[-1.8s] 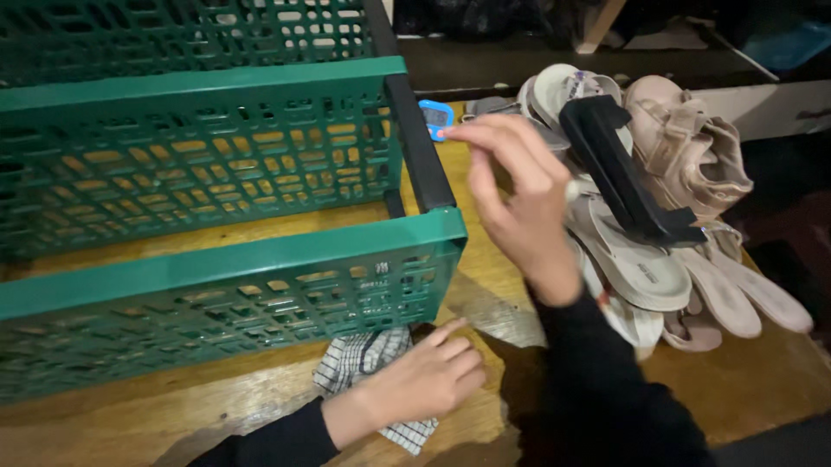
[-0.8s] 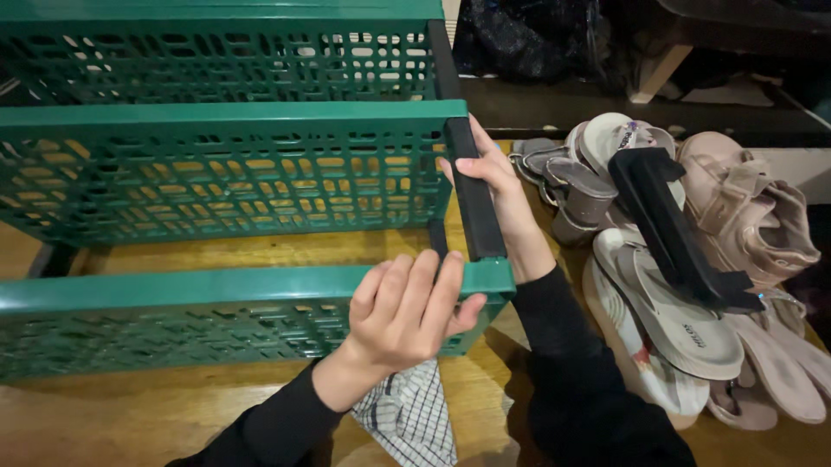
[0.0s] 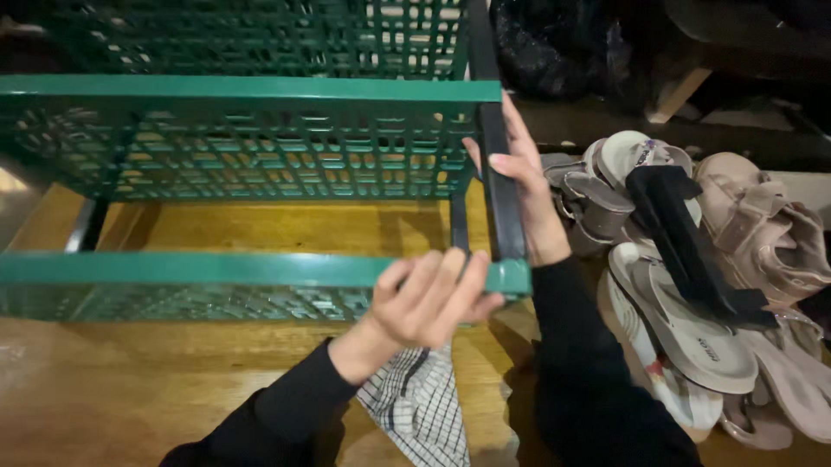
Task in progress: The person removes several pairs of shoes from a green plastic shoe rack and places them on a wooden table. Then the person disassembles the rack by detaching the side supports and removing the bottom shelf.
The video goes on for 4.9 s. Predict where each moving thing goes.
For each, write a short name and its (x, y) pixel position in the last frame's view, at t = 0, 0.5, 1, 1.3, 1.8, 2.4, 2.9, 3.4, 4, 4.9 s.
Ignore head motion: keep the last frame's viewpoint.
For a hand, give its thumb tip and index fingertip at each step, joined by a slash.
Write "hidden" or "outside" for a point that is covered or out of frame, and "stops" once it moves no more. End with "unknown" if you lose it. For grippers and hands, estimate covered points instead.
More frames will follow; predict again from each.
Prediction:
green perforated shelf panel: (240, 285) (250, 210) (273, 200) (267, 200) (267, 200) (267, 216) (269, 218) (264, 220) (255, 218) (268, 213)
green plastic shoe rack: (260, 136) (269, 103) (301, 90) (299, 91) (281, 94) (284, 95) (291, 101) (282, 98) (270, 96) (286, 98)
white checked cloth: (418, 402) (418, 402) (418, 402) (414, 357) (455, 391) (462, 390) stops
left hand: (504, 293)/(481, 247) (477, 199)/(462, 172) (458, 223)/(459, 187) (435, 319)/(431, 294) (507, 367)/(512, 335) (516, 198)/(474, 201) (521, 191)/(472, 190) (522, 213)/(479, 190) (521, 191)/(474, 184) (484, 237)/(491, 212)
right hand: (498, 159)/(493, 89) (492, 108)/(491, 71) (483, 157)/(462, 133) (477, 168)/(455, 141) (489, 150)/(463, 124) (485, 125)/(462, 137) (490, 138)/(465, 147) (502, 129)/(470, 120) (501, 139)/(466, 131) (446, 224)/(439, 207)

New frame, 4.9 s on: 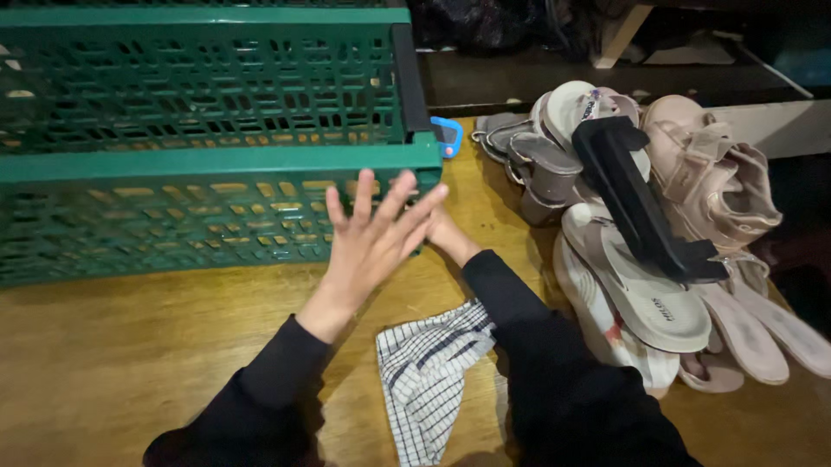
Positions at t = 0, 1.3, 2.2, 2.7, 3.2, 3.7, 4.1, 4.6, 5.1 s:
green perforated shelf panel: (195, 214) (179, 208) (170, 218) (179, 217) (171, 230) (178, 253) (180, 266) (93, 310) (19, 299)
green plastic shoe rack: (201, 80) (194, 79) (188, 88) (194, 83) (177, 102) stops
left hand: (432, 219)/(435, 192) (199, 268)/(185, 273) outside outside outside outside outside outside outside
right hand: (400, 206)/(392, 188) (441, 177)/(431, 166) (279, 190)/(262, 159) (266, 200)/(255, 166) (258, 222)/(259, 181) (253, 247)/(250, 198) (258, 282)/(267, 229) (293, 262)/(275, 201) (296, 195)/(289, 144)

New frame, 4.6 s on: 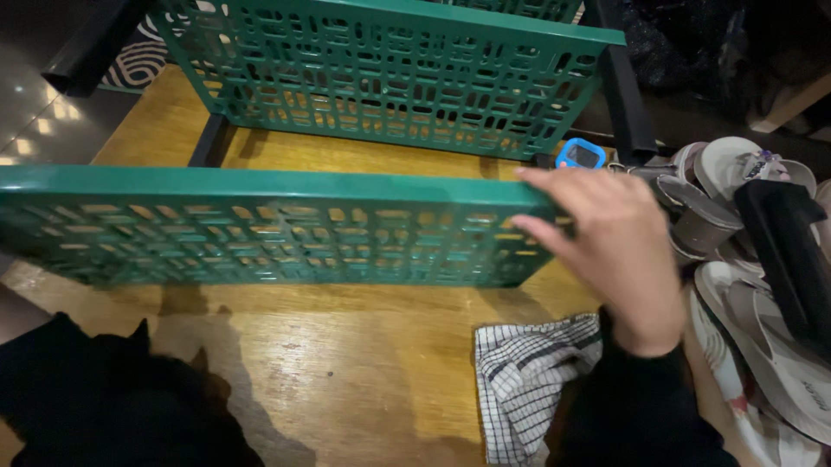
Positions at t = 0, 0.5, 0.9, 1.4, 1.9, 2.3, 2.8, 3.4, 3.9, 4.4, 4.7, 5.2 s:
green perforated shelf panel: (273, 228) (269, 198) (276, 207) (257, 275) (273, 281) (279, 282) (289, 285) (284, 276) (308, 349) (309, 357) stops
white checked cloth: (525, 381) (525, 381) (525, 381) (525, 381) (525, 381) (525, 381) (525, 381) (622, 302) (598, 287) stops
left hand: outside/(15, 130) (57, 78)/(83, 95) (166, 103)/(175, 138) (228, 151)/(213, 188) (256, 173)/(237, 198) (265, 182)/(249, 205) (277, 184)/(259, 205) (346, 204)/(330, 197) (376, 271)/(366, 255) (377, 282)/(366, 266) stops
right hand: (506, 228)/(513, 171) (508, 173)/(522, 127) (507, 145)/(542, 88) (471, 178)/(484, 164) (459, 196)/(477, 187) (462, 195)/(473, 190) (499, 277)/(498, 214) (595, 344)/(579, 314) (487, 278)/(479, 254) (468, 285)/(460, 275) stops

